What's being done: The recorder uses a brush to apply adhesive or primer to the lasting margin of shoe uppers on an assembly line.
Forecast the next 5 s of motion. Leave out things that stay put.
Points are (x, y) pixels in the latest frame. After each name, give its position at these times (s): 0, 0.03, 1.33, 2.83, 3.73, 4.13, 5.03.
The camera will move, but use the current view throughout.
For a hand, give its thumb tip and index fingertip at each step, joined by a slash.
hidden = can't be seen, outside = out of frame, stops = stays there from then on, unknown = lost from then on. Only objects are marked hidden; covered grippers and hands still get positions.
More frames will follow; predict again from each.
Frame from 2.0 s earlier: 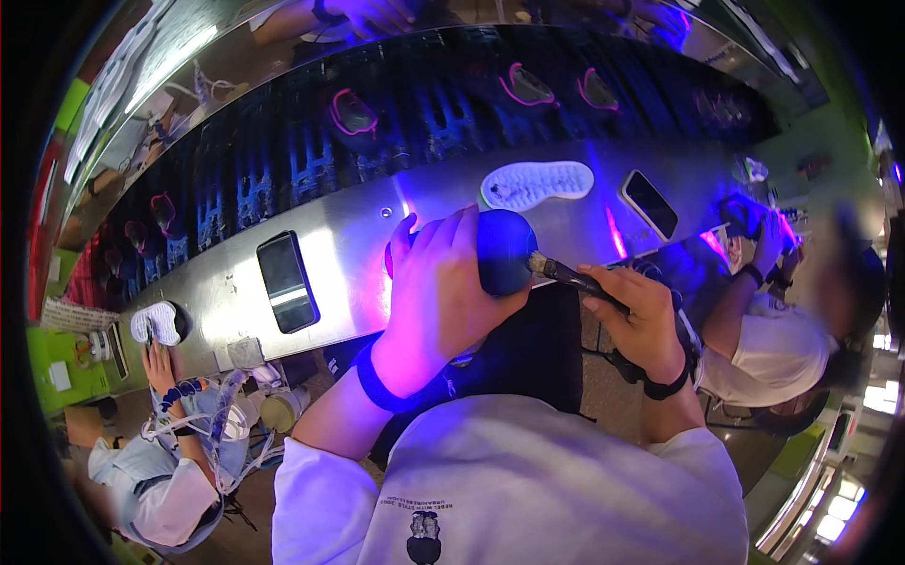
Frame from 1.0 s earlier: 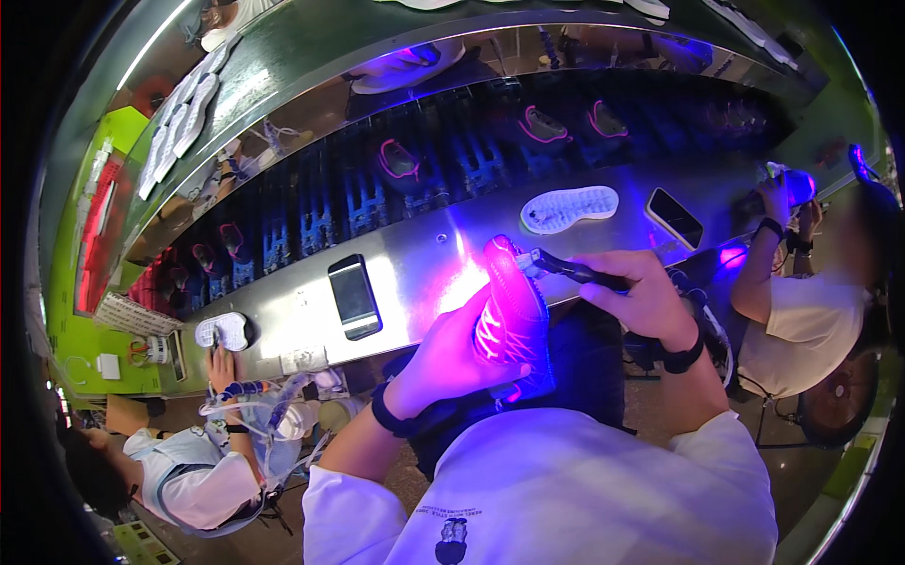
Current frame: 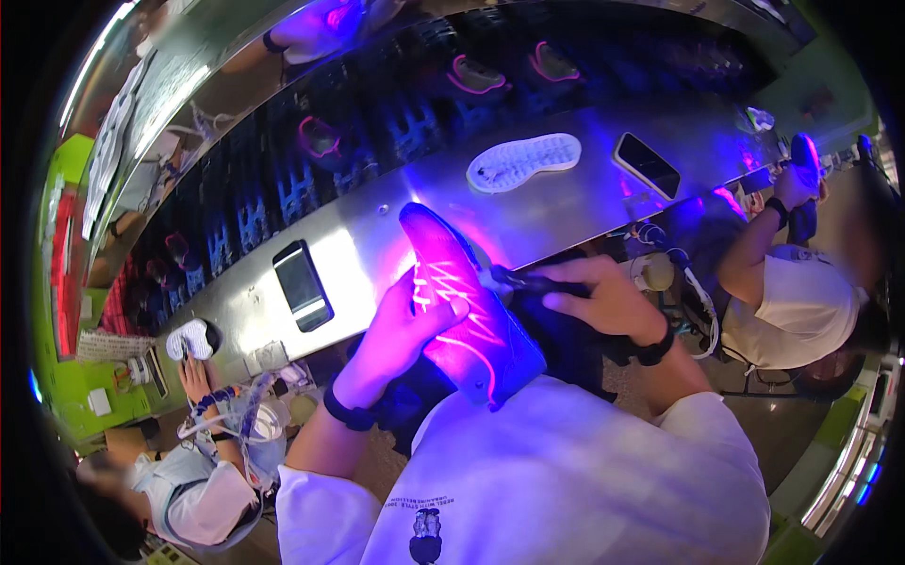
black-handled glue brush: (537, 284) (538, 292) (578, 270) (508, 206) (559, 182) stops
dark shoe upper with pink trim: (470, 304) (463, 305) (458, 304) (440, 299) (346, 128) (329, 131) (329, 131)
dark shoe upper with pink trim: (477, 76) (477, 76) (477, 76) (477, 76) (477, 76) (446, 74) (414, 91)
left hand: (465, 304)/(455, 266) (458, 302)/(451, 263) (419, 271)/(451, 265) (433, 310)/(446, 245) (353, 109)/(339, 117) (407, 78)/(387, 77) (394, 84)/(379, 98)
right hand: (550, 297)/(539, 267) (553, 305)/(540, 276) (598, 289)/(584, 253) (519, 229)/(508, 195) (555, 208)/(553, 187) stops

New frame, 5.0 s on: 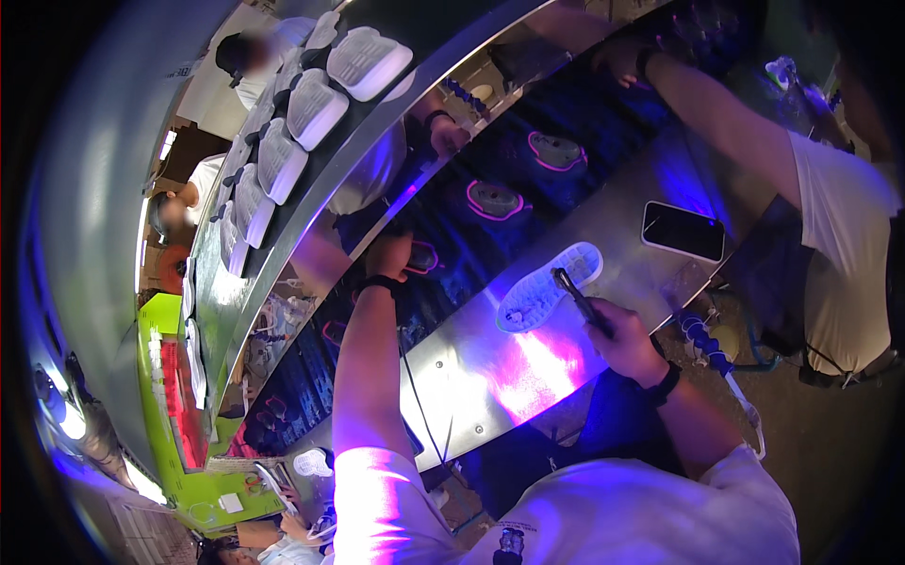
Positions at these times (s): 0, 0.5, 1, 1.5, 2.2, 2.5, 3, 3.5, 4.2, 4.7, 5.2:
black-handled glue brush: (581, 301) (584, 293) (590, 282) (620, 342) (537, 383) (548, 385) (578, 419) (588, 426) (620, 426) (621, 398) (573, 350)
dark shoe upper with pink trim: (416, 257) (390, 289) stops
dark shoe upper with pink trim: (496, 201) (485, 210) (478, 416) (486, 425) (501, 449) (507, 445) (508, 443) (505, 447) (516, 444) (524, 409) (472, 378)
left hand: (409, 235)/(404, 250) (477, 174)/(462, 187) (487, 416)/(477, 359) (545, 395)/(540, 370) (547, 469)/(514, 452) (541, 473)/(527, 455) (539, 473)/(529, 452) (548, 469)/(526, 444) (563, 432)/(528, 405) (575, 402)/(517, 360) (520, 388)/(452, 336)
right hand: (585, 331)/(582, 306) (584, 322)/(583, 299) (592, 313)/(587, 289) (624, 374)/(617, 336) (554, 392)/(539, 372) (559, 398)/(546, 378) (588, 433)/(573, 410) (599, 441)/(582, 418) (628, 449)/(614, 422) (637, 416)/(620, 387) (579, 363)/(561, 340)

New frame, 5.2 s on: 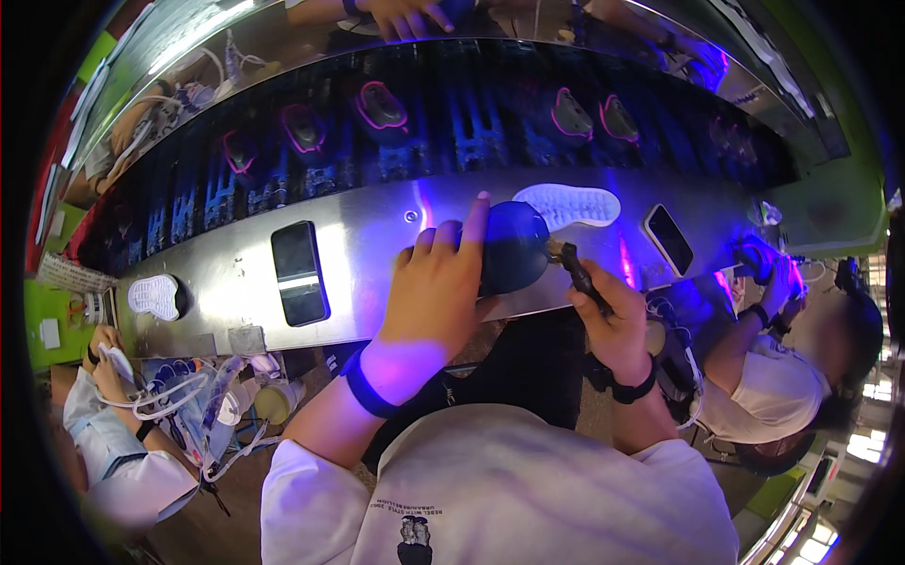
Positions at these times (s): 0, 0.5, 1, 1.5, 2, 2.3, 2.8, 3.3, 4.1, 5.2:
black-handled glue brush: (580, 277) (563, 281) (565, 305) (564, 323) (564, 354) (557, 343) (610, 369) (616, 341) (550, 314) (591, 309)
dark shoe upper with pink trim: (498, 249) (477, 319) (490, 348) (514, 340) (500, 354) (489, 355) (506, 327) (499, 343) (450, 327) (492, 275)
left hand: (496, 292)/(468, 193) (485, 379)/(471, 277) (503, 400)/(494, 296) (516, 337)/(504, 295) (497, 357)/(491, 304) (485, 350)/(482, 301) (506, 305)/(491, 268) (471, 298)/(503, 301) (433, 318)/(505, 340) (492, 326)/(478, 234)
right hand: (575, 293)/(575, 261) (571, 310)/(563, 258) (572, 329)/(564, 291) (567, 344)/(565, 311) (571, 379)/(563, 345) (566, 370)/(556, 332) (615, 394)/(609, 362) (630, 361)/(629, 327) (563, 334)/(554, 294) (591, 335)/(590, 297)

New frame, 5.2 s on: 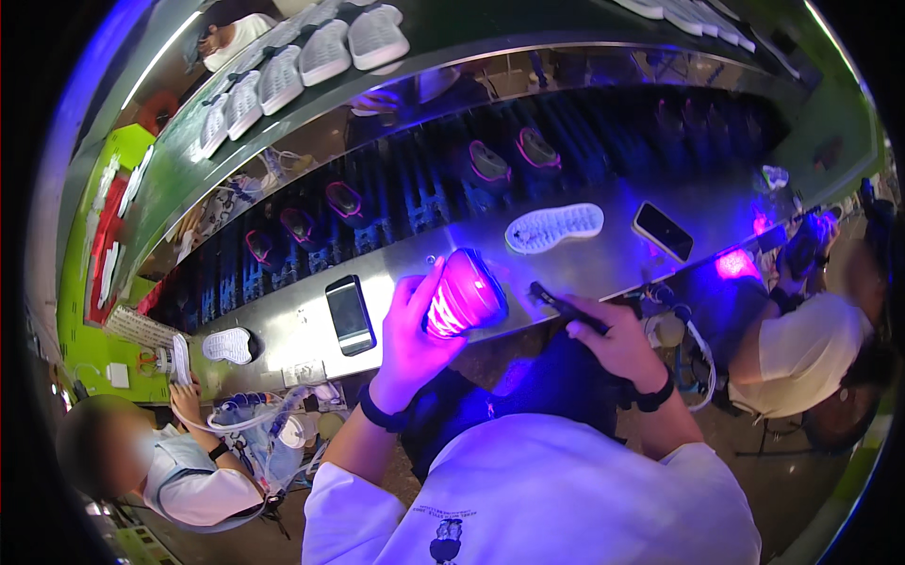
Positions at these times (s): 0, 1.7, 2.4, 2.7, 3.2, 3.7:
black-handled glue brush: (566, 308) (559, 324) (575, 344) (587, 291) (544, 256) (549, 314)
dark shoe upper with pink trim: (464, 294) (474, 322) (475, 307) (484, 285) (490, 304) (452, 258)
left hand: (475, 335)/(444, 265) (461, 329)/(490, 326) (464, 320)/(486, 310) (484, 312)/(463, 264) (460, 300)/(479, 280) (445, 246)/(434, 227)
right hand: (570, 331)/(562, 298) (578, 340)/(563, 309) (581, 358)/(567, 332) (591, 318)/(587, 296) (550, 273)/(544, 248) (558, 325)/(550, 305)

